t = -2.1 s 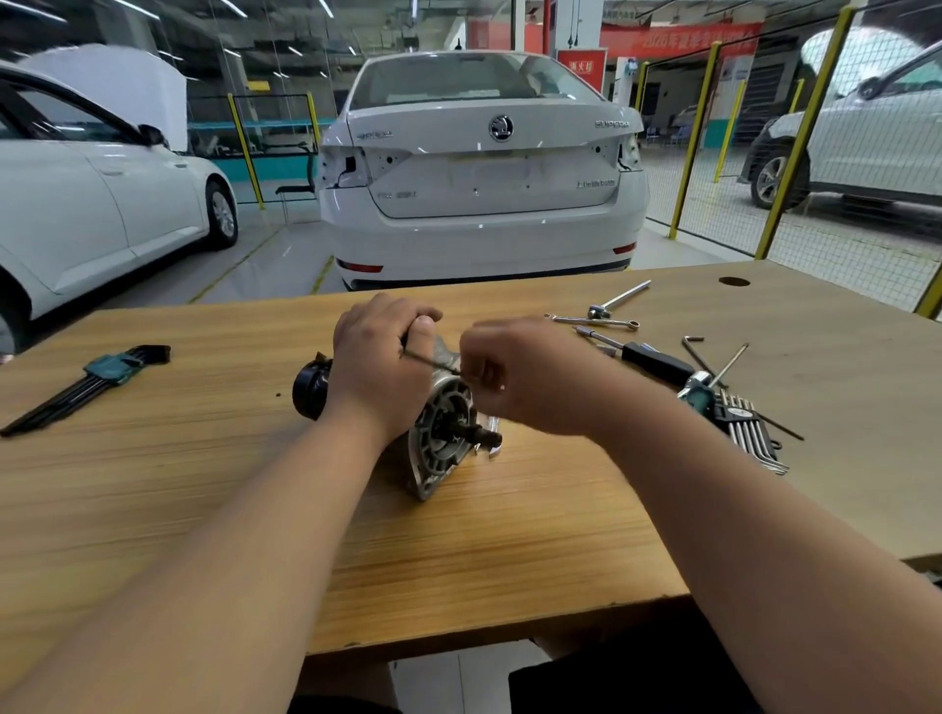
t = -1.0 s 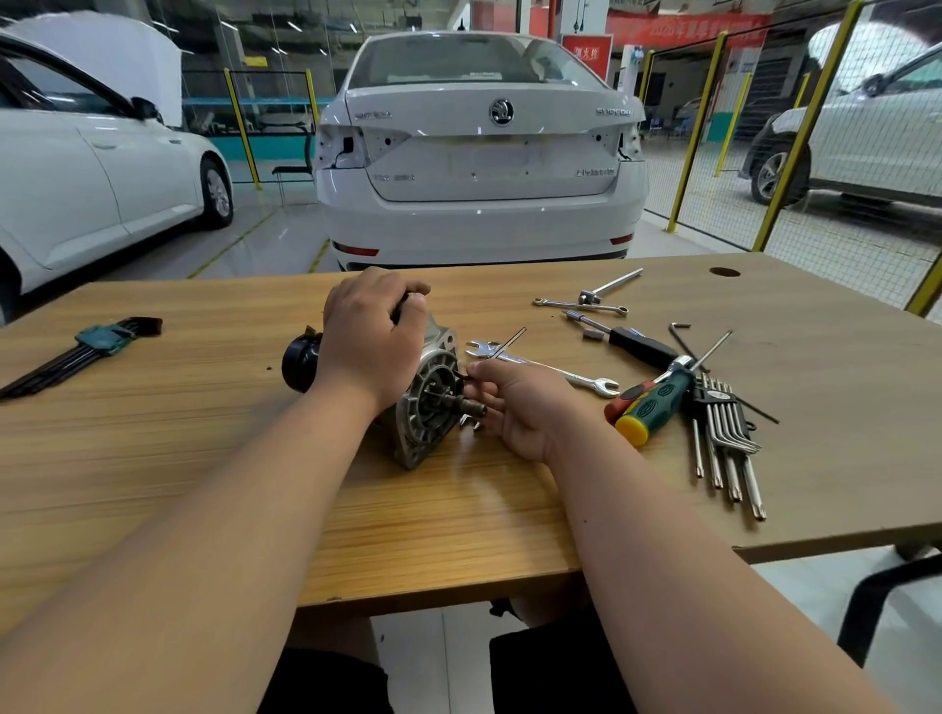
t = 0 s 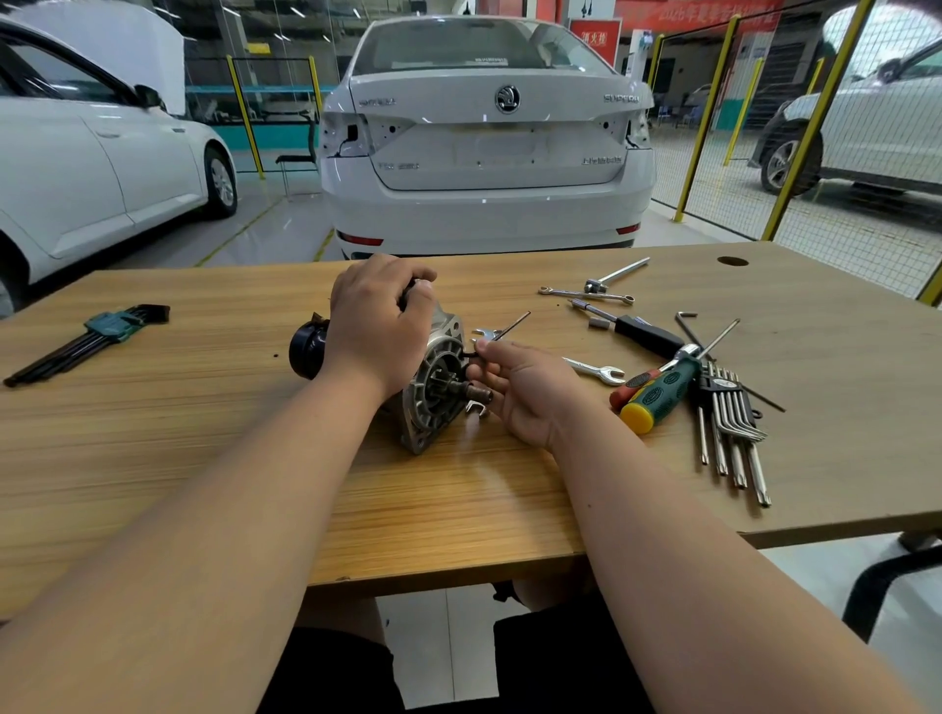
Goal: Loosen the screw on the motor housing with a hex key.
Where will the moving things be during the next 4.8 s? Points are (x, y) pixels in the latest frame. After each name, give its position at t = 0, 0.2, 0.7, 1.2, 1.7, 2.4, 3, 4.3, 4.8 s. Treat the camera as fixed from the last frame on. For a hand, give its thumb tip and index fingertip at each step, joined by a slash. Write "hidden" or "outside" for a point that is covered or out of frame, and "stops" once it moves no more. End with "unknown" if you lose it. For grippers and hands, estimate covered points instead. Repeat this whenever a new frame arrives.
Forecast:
long dark hex key: (500, 334) (499, 334) (497, 319) (496, 330) (465, 298) (503, 327) (497, 324) (461, 293) (436, 362)
left hand: (418, 278)/(431, 275) (418, 279)/(431, 276) (419, 278)/(432, 274) (417, 276)/(435, 274) (412, 278)/(427, 272) (398, 277)/(423, 270) (402, 279)/(424, 270) (401, 279)/(421, 271) (392, 280)/(420, 272)
right hand: (470, 347)/(470, 350) (469, 348)/(471, 351) (468, 344)/(467, 356) (468, 341)/(464, 369) (457, 341)/(471, 367) (468, 355)/(482, 373) (461, 361)/(462, 371) (465, 339)/(471, 345) (467, 358)/(462, 357)

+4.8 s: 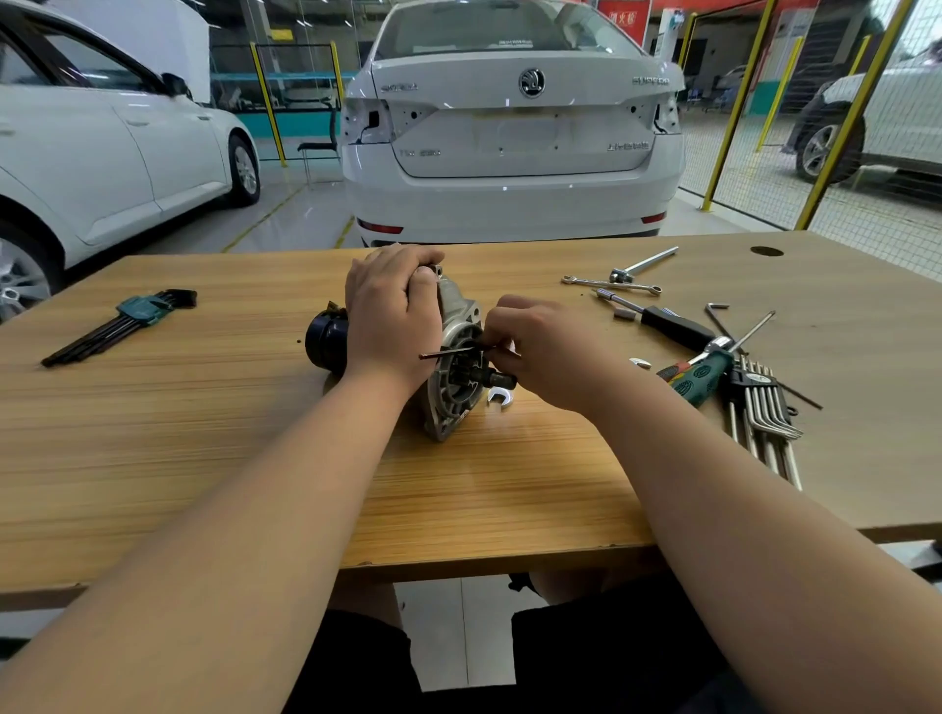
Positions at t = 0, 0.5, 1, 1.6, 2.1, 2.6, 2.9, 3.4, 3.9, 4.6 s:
long dark hex key: (458, 350) (451, 377) (514, 311) (515, 320) (493, 346) (518, 324) (492, 282) (472, 359) (518, 323) (508, 307)

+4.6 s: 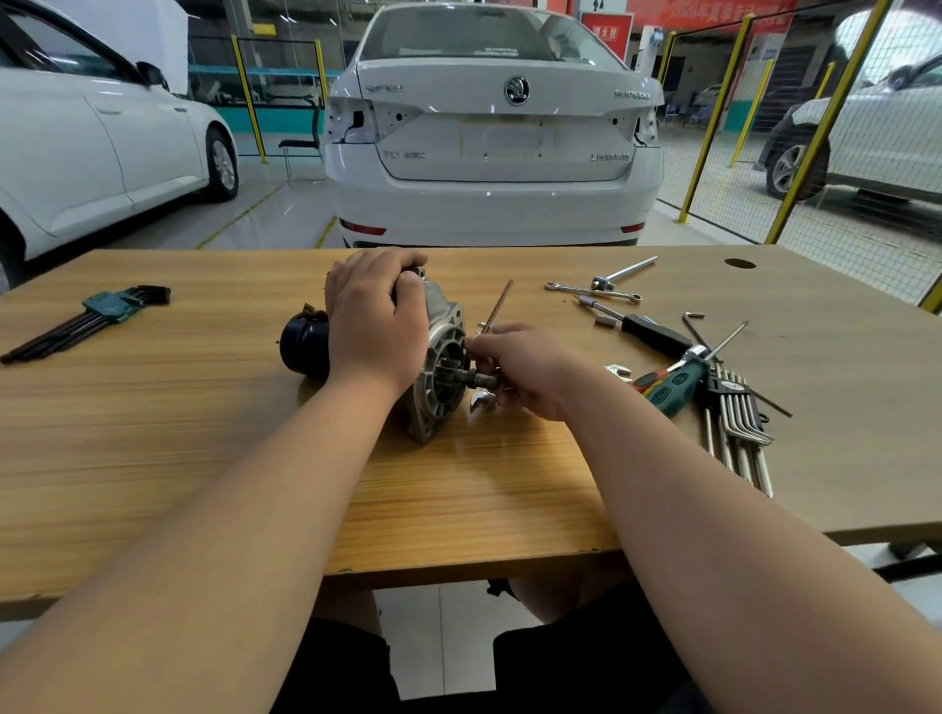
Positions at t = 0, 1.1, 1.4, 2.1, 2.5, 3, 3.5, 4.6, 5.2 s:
long dark hex key: (493, 312) (502, 324) (477, 342) (495, 295) (475, 275) (476, 259) (471, 259) (470, 278) (482, 295)
grey starter motor with black end: (397, 355) (397, 354) (399, 354) (401, 329) (395, 304) (393, 304) (390, 305) (395, 313) (396, 312)
left hand: (400, 270)/(425, 260) (400, 271)/(425, 261) (401, 269)/(426, 259) (416, 241)/(421, 257) (414, 222)/(421, 238) (416, 220)/(423, 234) (413, 218)/(418, 232) (408, 229)/(422, 247) (407, 230)/(420, 248)
right hand: (463, 343)/(464, 359) (467, 348)/(470, 361) (467, 339)/(468, 353) (469, 320)/(477, 334) (465, 293)/(467, 300) (464, 283)/(468, 308) (462, 283)/(460, 304) (454, 304)/(451, 315) (452, 317)/(453, 326)

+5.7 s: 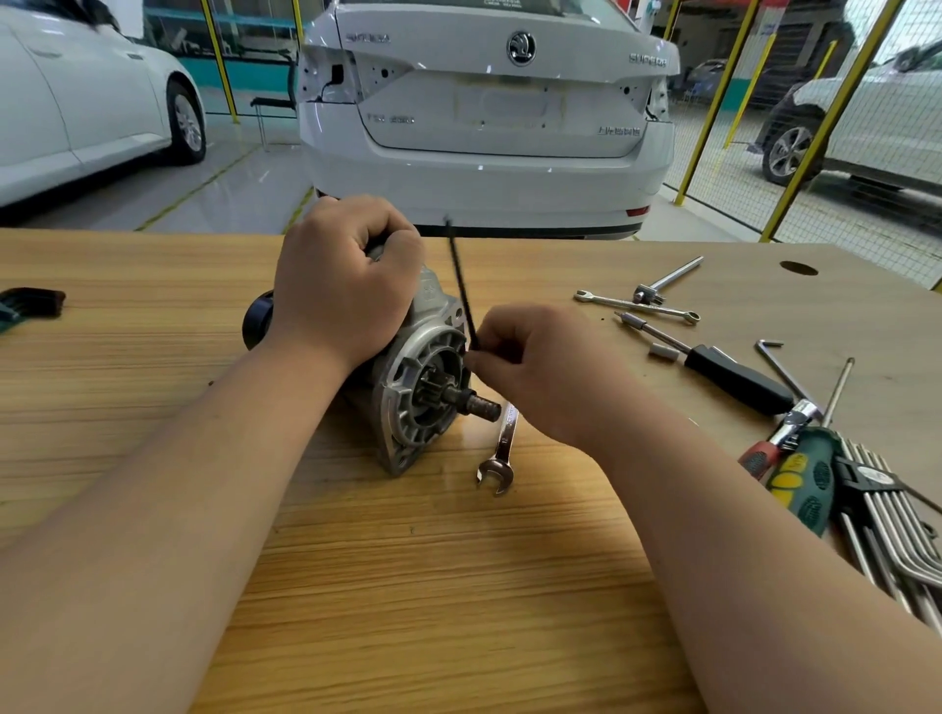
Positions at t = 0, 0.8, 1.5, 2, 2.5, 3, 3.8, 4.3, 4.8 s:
long dark hex key: (462, 290) (509, 308) (505, 304) (473, 345) (480, 286) (475, 309) (512, 338) (513, 327) (511, 336)
left hand: (398, 230)/(418, 255) (396, 233)/(422, 244) (392, 233)/(422, 242) (391, 233)/(420, 242) (378, 246)/(392, 219) stops
right hand: (462, 354)/(490, 370) (463, 362)/(475, 373) (466, 340)/(482, 375) (465, 356)/(478, 362) (492, 340)/(504, 345) (467, 338)/(476, 345) (462, 357)/(471, 367) (458, 356)/(467, 369) (456, 351)/(462, 368)

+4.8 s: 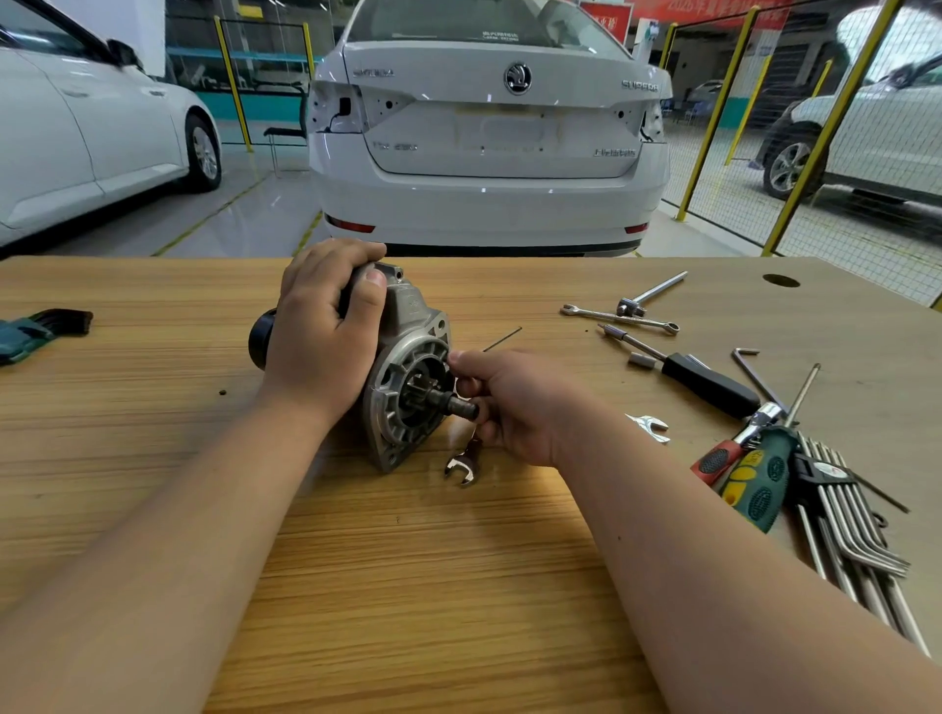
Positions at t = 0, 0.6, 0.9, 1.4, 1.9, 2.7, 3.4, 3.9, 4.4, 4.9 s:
long dark hex key: (492, 346) (435, 307) (420, 355) (486, 333) (483, 321) (428, 335) (486, 333) (467, 295) (417, 332) (501, 307)
right hand: (442, 360)/(447, 376) (442, 360)/(444, 364) (446, 364)/(446, 366) (448, 361)/(453, 373) (440, 360)/(455, 378) (456, 355)/(463, 363) (446, 360)/(454, 371) (441, 353)/(457, 373) (445, 353)/(452, 360) (467, 346)/(475, 368)

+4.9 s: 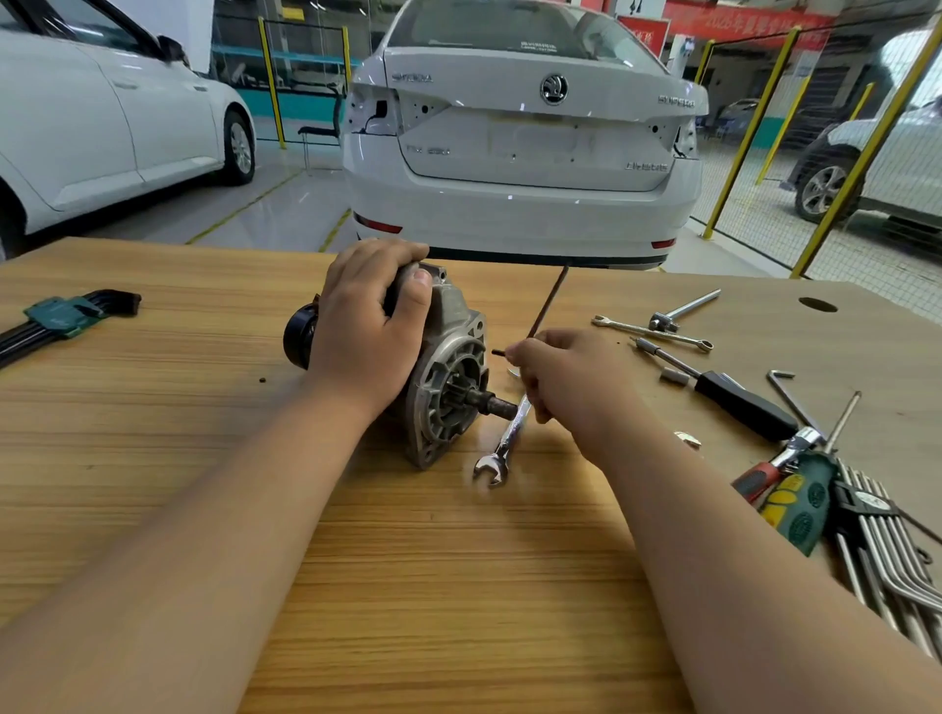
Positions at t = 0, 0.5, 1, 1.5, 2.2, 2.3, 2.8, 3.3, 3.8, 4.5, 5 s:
long dark hex key: (542, 314) (518, 341) (534, 351) (494, 363) (516, 316) (515, 304) (472, 310) (455, 340) (519, 327) (523, 347) (518, 330)
right hand: (505, 350)/(511, 372) (485, 366)/(486, 378) (483, 362)/(482, 375) (484, 362)/(485, 378) (478, 351)/(490, 379) (481, 350)/(493, 369) (487, 355)/(487, 361) (490, 372)/(491, 375) (489, 360)/(489, 371) (485, 356)/(484, 372) (483, 350)/(487, 376)

